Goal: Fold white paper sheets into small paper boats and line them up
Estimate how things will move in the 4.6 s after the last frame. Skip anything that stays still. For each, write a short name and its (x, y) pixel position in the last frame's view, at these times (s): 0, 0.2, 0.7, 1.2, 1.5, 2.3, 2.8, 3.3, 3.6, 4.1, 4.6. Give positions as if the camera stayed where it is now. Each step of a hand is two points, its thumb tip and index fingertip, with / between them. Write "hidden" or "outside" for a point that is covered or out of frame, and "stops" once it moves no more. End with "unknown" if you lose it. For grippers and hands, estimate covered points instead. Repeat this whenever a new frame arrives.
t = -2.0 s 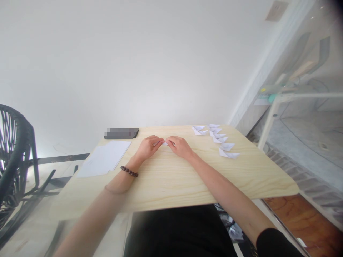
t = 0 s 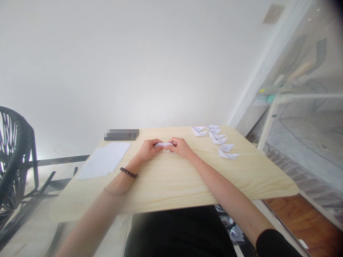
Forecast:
right hand: (167, 148)/(167, 147) (168, 143)/(167, 146) (170, 140)/(168, 143) (169, 145)/(167, 139) (167, 146)/(166, 146) (168, 147)/(168, 143) (169, 146)/(168, 145) (172, 143)/(168, 141) (170, 146)/(168, 144) stops

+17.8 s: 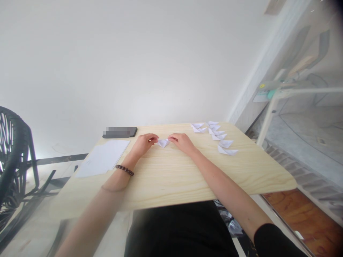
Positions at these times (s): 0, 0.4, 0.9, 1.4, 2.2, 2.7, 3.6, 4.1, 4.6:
folded white paper boat: (163, 143) (163, 143) (162, 141) (163, 142) (175, 135) (198, 133) stops
right hand: (170, 140)/(168, 141) (170, 140)/(167, 141) (171, 140)/(169, 141) (171, 140)/(170, 141) (184, 131)/(182, 134) (208, 131)/(207, 131) (210, 131)/(212, 131) (200, 129)/(199, 128) (200, 129)/(199, 129)

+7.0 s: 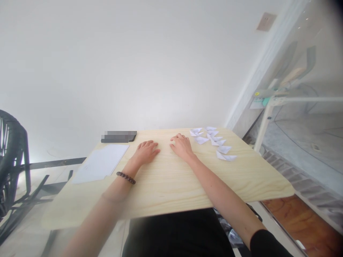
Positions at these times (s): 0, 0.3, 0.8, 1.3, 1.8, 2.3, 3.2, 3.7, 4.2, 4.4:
white paper sheet: (101, 163) (101, 163) (97, 162) (99, 163) (98, 162) (98, 162) (98, 162) (105, 158) (138, 152) (153, 147)
left hand: (158, 150)/(157, 144) (128, 152)/(127, 144) (122, 150)/(121, 148) (121, 148)/(118, 147) (120, 146)/(118, 148) unknown
right hand: (172, 144)/(172, 141) (170, 146)/(170, 143) (170, 146)/(169, 144) (170, 147)/(169, 144) (170, 146)/(169, 143) (170, 146)/(170, 143) (170, 147)/(170, 143) (170, 147)/(170, 143) (167, 148)/(167, 144) (160, 155)/(163, 143)

